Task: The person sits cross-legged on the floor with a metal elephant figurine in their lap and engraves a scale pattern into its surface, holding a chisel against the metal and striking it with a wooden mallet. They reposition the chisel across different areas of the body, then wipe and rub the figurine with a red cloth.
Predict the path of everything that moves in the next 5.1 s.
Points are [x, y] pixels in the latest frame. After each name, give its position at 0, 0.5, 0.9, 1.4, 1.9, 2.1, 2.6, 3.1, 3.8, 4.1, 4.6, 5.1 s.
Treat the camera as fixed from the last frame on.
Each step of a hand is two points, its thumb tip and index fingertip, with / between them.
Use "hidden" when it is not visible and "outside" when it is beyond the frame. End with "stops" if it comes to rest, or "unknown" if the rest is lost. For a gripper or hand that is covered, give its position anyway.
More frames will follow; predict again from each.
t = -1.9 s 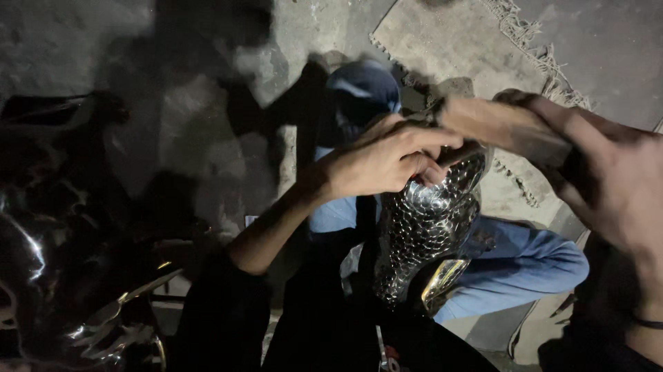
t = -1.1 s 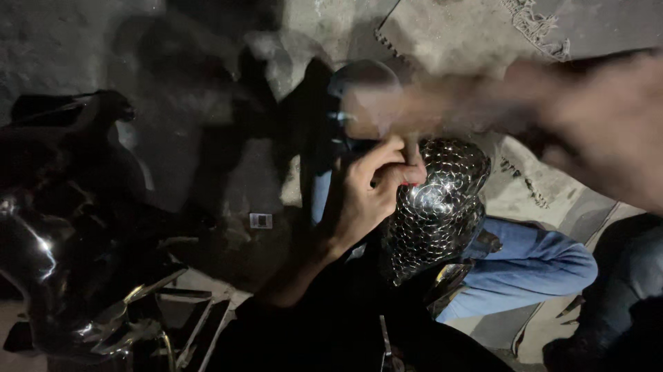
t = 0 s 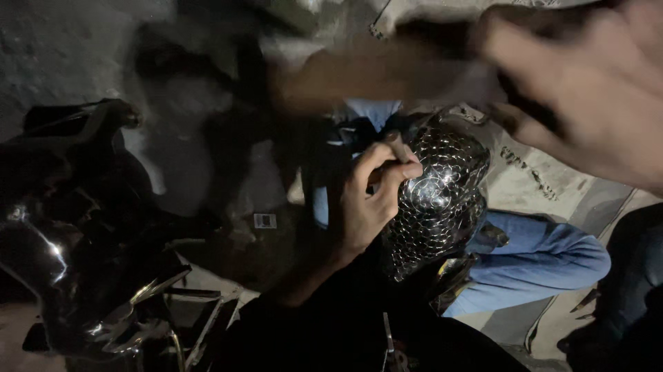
wooden mallet stick: [404, 81] [470, 102] [636, 104] [591, 176] [562, 181] [566, 156] [582, 159] [564, 169] [561, 138] [522, 118] [529, 37] [497, 17]
small metal chisel: [401, 151] [434, 143] [461, 147] [485, 177] [478, 175] [464, 158] [474, 118] [477, 151] [470, 142] [462, 133] [437, 97] [404, 96]
left hand: [408, 170]/[408, 169] [424, 156]/[433, 128] [438, 159]/[474, 142] [453, 192]/[500, 177] [443, 181]/[475, 178] [433, 159]/[468, 158] [455, 140]/[476, 128] [451, 162]/[466, 163] [447, 148]/[464, 154] [446, 140]/[479, 128] [433, 123]/[440, 102] [416, 118]/[406, 99]
right hand: [517, 124]/[468, 59] [565, 124]/[513, 56] [549, 154]/[613, 121] [526, 191]/[569, 172] [523, 182]/[575, 153] [519, 173]/[571, 147] [527, 178]/[558, 169] [539, 184]/[588, 171] [535, 169]/[603, 127] [515, 153]/[570, 87] [503, 92]/[540, 11] [524, 83]/outside

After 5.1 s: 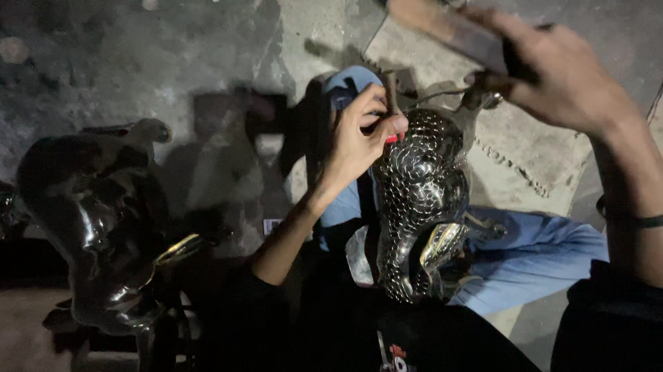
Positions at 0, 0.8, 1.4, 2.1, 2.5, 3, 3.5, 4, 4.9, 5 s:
wooden mallet stick: [461, 36] [373, 34] [461, 53] [523, 91] [549, 181] [503, 225] [505, 254] [501, 262] [527, 282] [527, 282]
small metal chisel: [394, 101] [389, 107] [417, 98] [398, 86] [327, 110] [333, 111] [332, 110] [332, 109] [416, 217] [463, 221]
left hand: [406, 118]/[396, 105] [401, 118]/[395, 111] [420, 113]/[420, 94] [406, 102]/[408, 83] [337, 117]/[331, 107] [340, 121]/[336, 111] [339, 118]/[336, 108] [337, 117]/[336, 105] [414, 236]/[420, 218] [407, 217]/[414, 202]
right hand: [493, 85]/[479, 18] [467, 64]/[443, 27] [488, 81]/[473, 18] [502, 129]/[529, 78] [522, 203]/[559, 184] [494, 247]/[519, 235] [487, 270]/[517, 257] [481, 275]/[514, 268] [423, 230]/[414, 205] [455, 217]/[440, 206]

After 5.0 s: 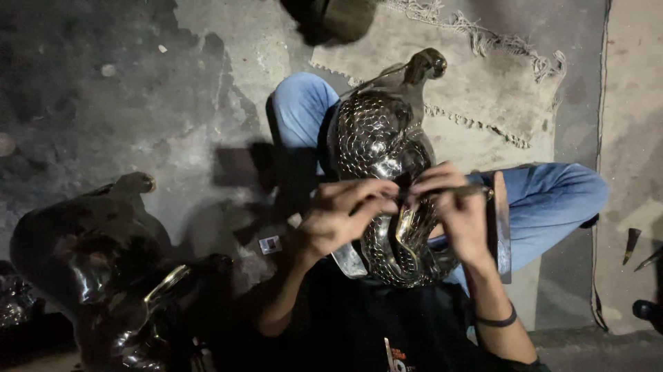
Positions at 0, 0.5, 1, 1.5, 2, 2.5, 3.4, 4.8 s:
small metal chisel: [445, 192] [444, 138] [434, 141] [443, 151] [485, 155] hidden hidden hidden
scale-engraved metal elephant figurine: [387, 172] [378, 177] [377, 176] [378, 173] [383, 172] [375, 161] [364, 160] [387, 138]
left hand: [388, 202]/[391, 186] [342, 205]/[328, 179] [342, 209]/[327, 183] [348, 208]/[340, 185] [348, 209]/[340, 186] [341, 214]/[313, 187] [329, 234]/[324, 217] [357, 205]/[343, 164]
right hand: [436, 190]/[420, 184] [426, 146]/[436, 137] [415, 145]/[433, 119] [412, 149]/[418, 144] [496, 140]/[497, 125] [405, 180]/[388, 167] [405, 104]/[404, 137] [423, 95]/[405, 94]

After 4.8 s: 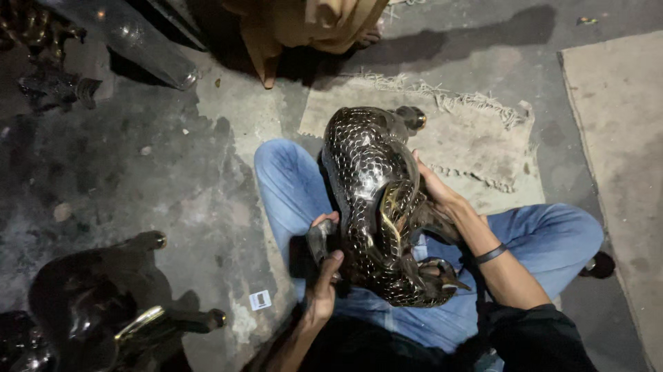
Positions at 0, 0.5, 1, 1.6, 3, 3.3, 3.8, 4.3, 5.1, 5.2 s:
scale-engraved metal elephant figurine: [375, 191] [436, 148] [576, 90] [647, 89] [653, 108] stops
smooth dark metal elephant figurine: [104, 315] [104, 315] [104, 315] [104, 315] [104, 315] [104, 315] [104, 315] [104, 315] [154, 291] [176, 272]
left hand: [338, 254]/[330, 217] [411, 171]/[392, 143] [558, 74]/[529, 53] outside/[600, 76] [309, 221]/[312, 216] [292, 224]/[297, 217] [274, 236]/[276, 230] [283, 298]/[283, 301] [315, 258]/[310, 258] [313, 260]/[308, 260]
right hand: [414, 153]/[401, 154] [447, 133]/[415, 138] [614, 75]/[554, 52] outside/[643, 81] [584, 280]/[586, 299] [545, 303]/[540, 305] [528, 215]/[540, 195] outside [244, 302]/[256, 281] [283, 245]/[292, 242]

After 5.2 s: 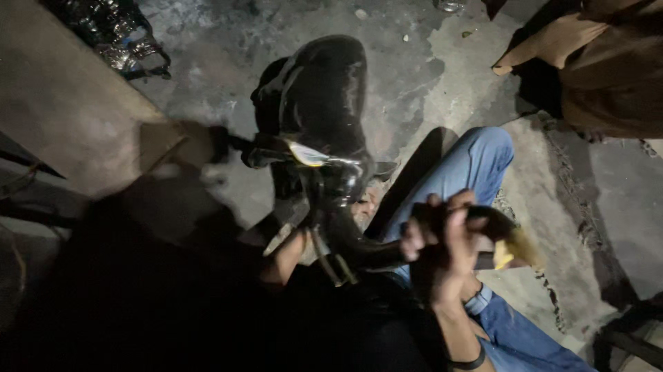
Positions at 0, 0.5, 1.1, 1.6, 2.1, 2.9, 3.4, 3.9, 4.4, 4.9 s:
smooth dark metal elephant figurine: [323, 129] [343, 127] [344, 125] [295, 123] [359, 63] [619, 288] [545, 253] [529, 257] [535, 257] [479, 253]
left hand: [344, 210]/[338, 206] [326, 210]/[320, 204] [278, 112]/[289, 108] [247, 74]/[273, 74] [299, 11]/outside [556, 198]/[569, 214] [512, 185]/[521, 200] [497, 207]/[504, 222] [499, 206]/[511, 225] [442, 210]/[462, 226]
right hand: [459, 214]/[451, 214] [523, 182]/[508, 203] [513, 183]/[516, 198] [403, 174]/[411, 177] [477, 300]/[502, 294] outside outside outside outside outside

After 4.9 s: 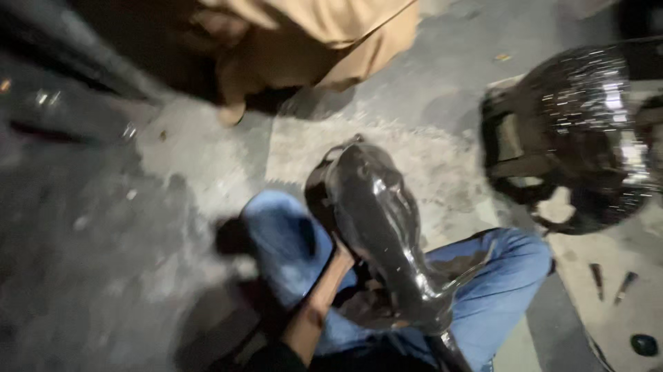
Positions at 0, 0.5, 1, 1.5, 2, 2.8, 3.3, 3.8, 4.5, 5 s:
small metal chisel: hidden hidden hidden hidden hidden [620, 283] [616, 286] [619, 291] [621, 300] [624, 293]
smooth dark metal elephant figurine: [381, 222] [393, 225] [390, 212] [393, 205] [382, 201] [396, 223] [392, 211] [387, 207] [390, 211] [383, 204]
left hand: [337, 208]/[362, 197] [354, 206]/[369, 193] [341, 196]/[360, 186] [367, 197]/[359, 168] [373, 112]/[382, 126] [410, 161]/[397, 163] [352, 141]/[366, 127] [402, 119]/[407, 136] [405, 199]/[418, 183] [382, 210]/[402, 190]
right hand: [481, 361]/[476, 350] [460, 342]/[453, 342] outside outside/[506, 355] outside/[662, 329] [629, 284]/[589, 277] [613, 273]/[574, 273] [601, 280]/[581, 284] [583, 287]/[575, 289] [596, 285]/[584, 287]

